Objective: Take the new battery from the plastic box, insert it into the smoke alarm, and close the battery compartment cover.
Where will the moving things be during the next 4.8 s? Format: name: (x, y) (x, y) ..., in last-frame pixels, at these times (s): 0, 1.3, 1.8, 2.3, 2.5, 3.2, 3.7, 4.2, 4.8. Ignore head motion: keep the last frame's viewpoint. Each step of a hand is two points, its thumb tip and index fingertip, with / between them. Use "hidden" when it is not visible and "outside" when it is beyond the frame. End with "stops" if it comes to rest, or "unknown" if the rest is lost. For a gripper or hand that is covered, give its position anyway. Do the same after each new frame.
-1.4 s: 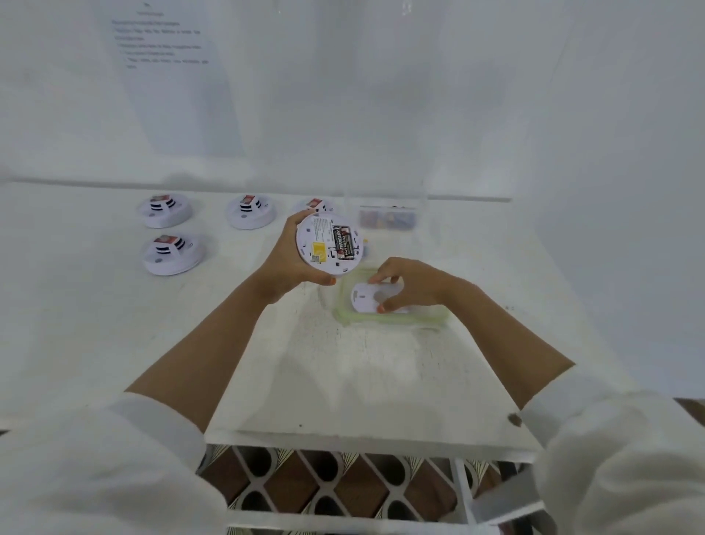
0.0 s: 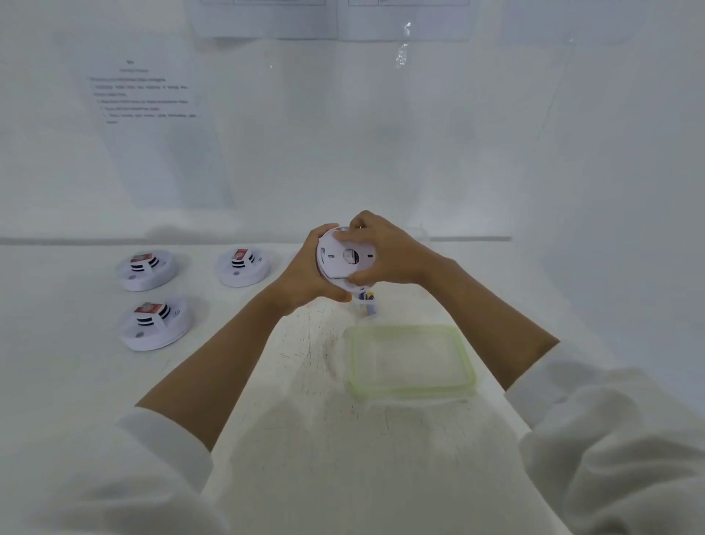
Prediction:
white round smoke alarm: (346, 258) (349, 246) (339, 245) (300, 257) (284, 274) (260, 307) stops
left hand: (358, 300)/(352, 232) (358, 288)/(345, 224) (356, 284)/(332, 223) (317, 283)/(282, 211) (279, 304)/(258, 249) (251, 334)/(243, 284) stops
right hand: (348, 276)/(333, 235) (353, 264)/(345, 226) (337, 262)/(335, 223) (290, 264)/(304, 233) (294, 279)/(294, 256) (256, 330)/(284, 284) (258, 330)/(287, 283) (260, 330)/(288, 283) (280, 318)/(273, 287)

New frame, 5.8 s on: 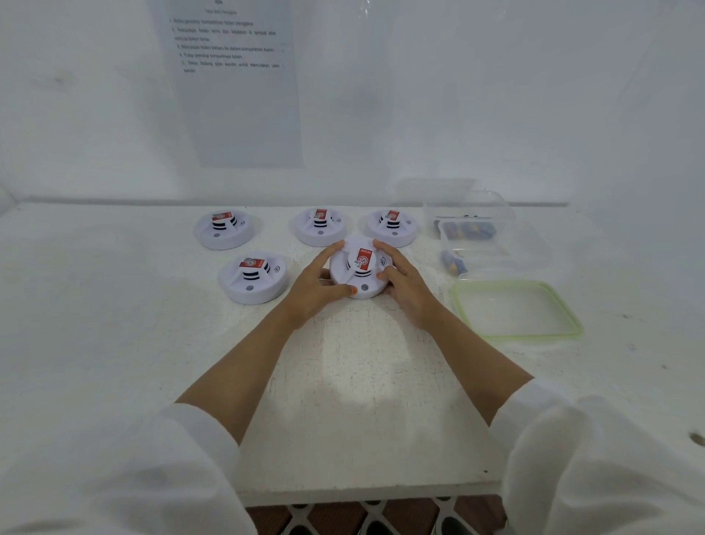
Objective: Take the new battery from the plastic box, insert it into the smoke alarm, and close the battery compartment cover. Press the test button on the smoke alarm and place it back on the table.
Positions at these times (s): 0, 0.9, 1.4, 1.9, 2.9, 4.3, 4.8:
white round smoke alarm: (391, 226) (391, 226) (391, 226) (391, 226) (391, 226) (391, 223) (400, 190)
left hand: (356, 289)/(345, 244) (356, 289)/(344, 243) (356, 288)/(343, 243) (356, 289)/(343, 244) (365, 288)/(349, 244) (408, 240)/(385, 232) (410, 217)/(390, 192)
right hand: (378, 271)/(372, 244) (378, 272)/(371, 245) (378, 272)/(371, 245) (378, 272)/(371, 246) (380, 269)/(375, 247) (403, 226)/(411, 216) (412, 199)/(419, 183)

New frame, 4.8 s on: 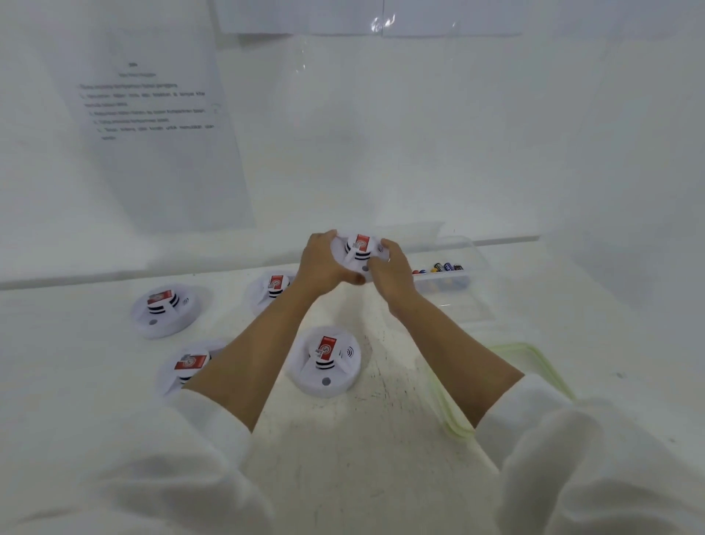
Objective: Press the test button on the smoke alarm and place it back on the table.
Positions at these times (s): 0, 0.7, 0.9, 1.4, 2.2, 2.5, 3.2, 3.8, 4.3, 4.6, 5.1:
white round smoke alarm: (360, 253) (447, 254) (455, 246) (457, 232) (454, 246) (451, 245) (448, 285) (460, 312) (464, 305) (443, 287) (433, 269)
white battery cover plate: hidden hidden hidden (458, 232) (451, 245) (448, 244) (478, 277) (498, 389) stops
black battery: hidden hidden hidden hidden hidden hidden hidden (461, 307) (466, 301) (441, 283) (442, 266)
red and dark blue battery: hidden hidden hidden hidden hidden hidden hidden (448, 296) (451, 292) (436, 280) (431, 266)
left hand: (374, 286)/(350, 256) (468, 285)/(418, 245) (468, 276)/(417, 216) (484, 272)/(438, 211) (459, 287)/(436, 221) (454, 287)/(433, 223) (449, 336)/(427, 259) (461, 363)/(433, 278) (468, 363)/(438, 267) (448, 340)/(421, 254) (431, 317)/(414, 242)
right hand: (375, 260)/(381, 239) (452, 264)/(455, 239) (460, 254)/(461, 229) (462, 231)/(444, 243) (459, 267)/(444, 221) (457, 267)/(436, 222) (481, 260)/(474, 257) (508, 345)/(491, 339) (468, 319)/(449, 279) (449, 301)/(431, 264) (448, 282)/(433, 249)

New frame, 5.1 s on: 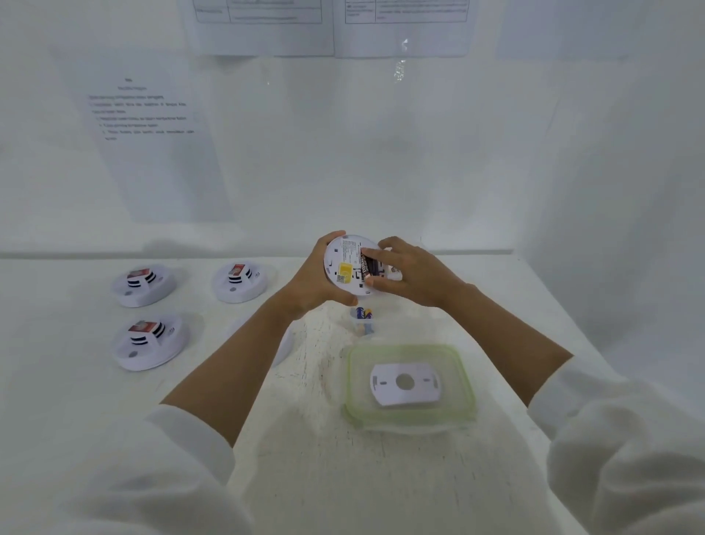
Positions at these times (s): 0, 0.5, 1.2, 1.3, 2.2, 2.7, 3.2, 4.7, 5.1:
white round smoke alarm: (354, 265) (348, 260) (339, 245) (342, 246) (355, 241) (343, 242) (336, 242) (354, 242) (353, 241)
black battery: (367, 264) (390, 295) (377, 314) stops
red and dark blue battery: (373, 266) (364, 260) (354, 243) (357, 244) (373, 229) (391, 312) (384, 313) stops
left hand: (352, 309)/(348, 240) (348, 300)/(339, 236) (344, 281)/(332, 224) (345, 282)/(335, 225) (359, 279)/(350, 218) (347, 279)/(333, 220) (338, 276)/(327, 219) (361, 284)/(347, 221) (356, 279)/(344, 220)
right hand: (368, 278)/(364, 248) (390, 316)/(393, 298) (373, 263)/(369, 263) (376, 251)/(371, 246) (366, 238)/(377, 227) (387, 308)/(391, 304) (360, 271)/(363, 273) (363, 255)/(359, 235) (364, 239)/(358, 231)

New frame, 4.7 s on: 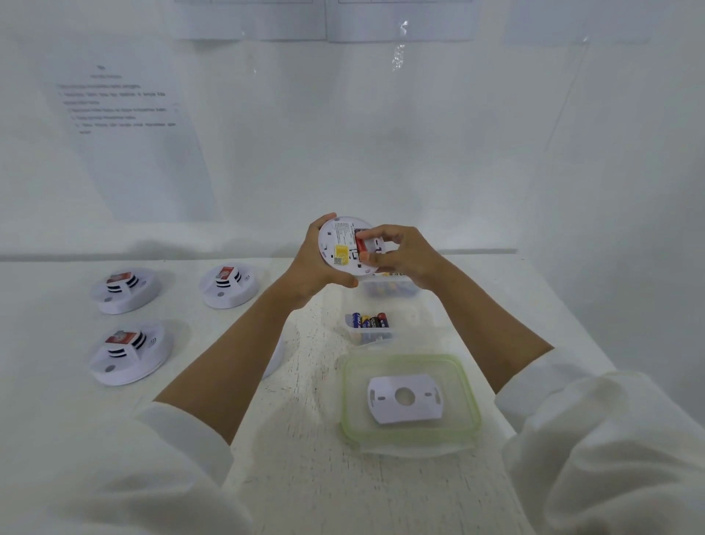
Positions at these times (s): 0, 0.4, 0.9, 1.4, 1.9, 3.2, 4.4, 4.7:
white round smoke alarm: (349, 245) (349, 243) (332, 243) (334, 245) (339, 251) (339, 342) (350, 275) (355, 267)
white battery cover plate: (404, 397) (404, 397) (404, 397) (404, 397) (404, 397) (401, 397) (353, 273) (357, 266)
red battery: (361, 245) (358, 243) (340, 242) (342, 245) (348, 250) (351, 342) hidden hidden
red battery: hidden hidden hidden (358, 223) (357, 250) (362, 343) hidden hidden
left hand: (358, 291)/(342, 222) (352, 285)/(339, 221) (336, 280)/(322, 220) (338, 286)/(324, 223) (348, 299)/(330, 225) (344, 401)/(327, 308) (352, 323)/(349, 243) (361, 316)/(350, 241)
right hand: (360, 259)/(356, 237) (361, 241)/(354, 232) (364, 278)/(364, 277) (356, 216)/(364, 208) (356, 238)/(353, 231) (409, 417)/(389, 369) (357, 298)/(340, 250) (359, 287)/(345, 244)

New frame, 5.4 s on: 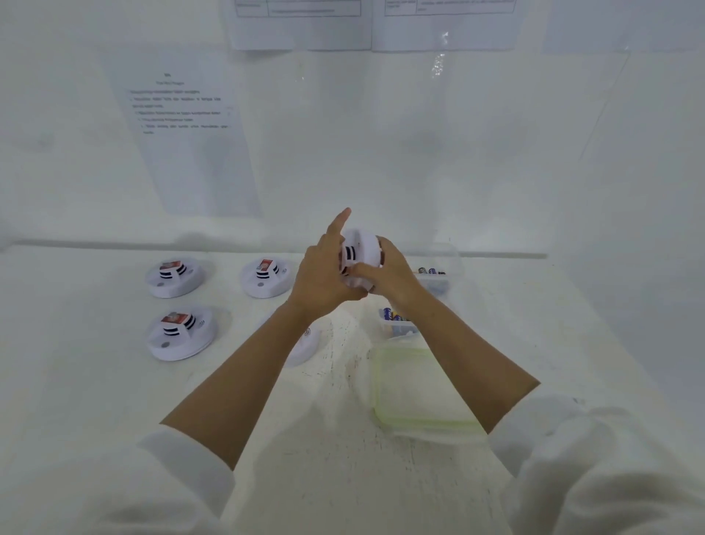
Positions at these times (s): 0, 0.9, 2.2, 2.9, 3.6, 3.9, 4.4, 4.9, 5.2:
white round smoke alarm: (360, 257) (325, 266) (332, 270) stops
left hand: (378, 289)/(348, 210) (320, 285)/(316, 249) stops
right hand: (346, 267)/(361, 238) (315, 286)/(320, 260) (336, 278)/(350, 250) (342, 278)/(346, 255) stops

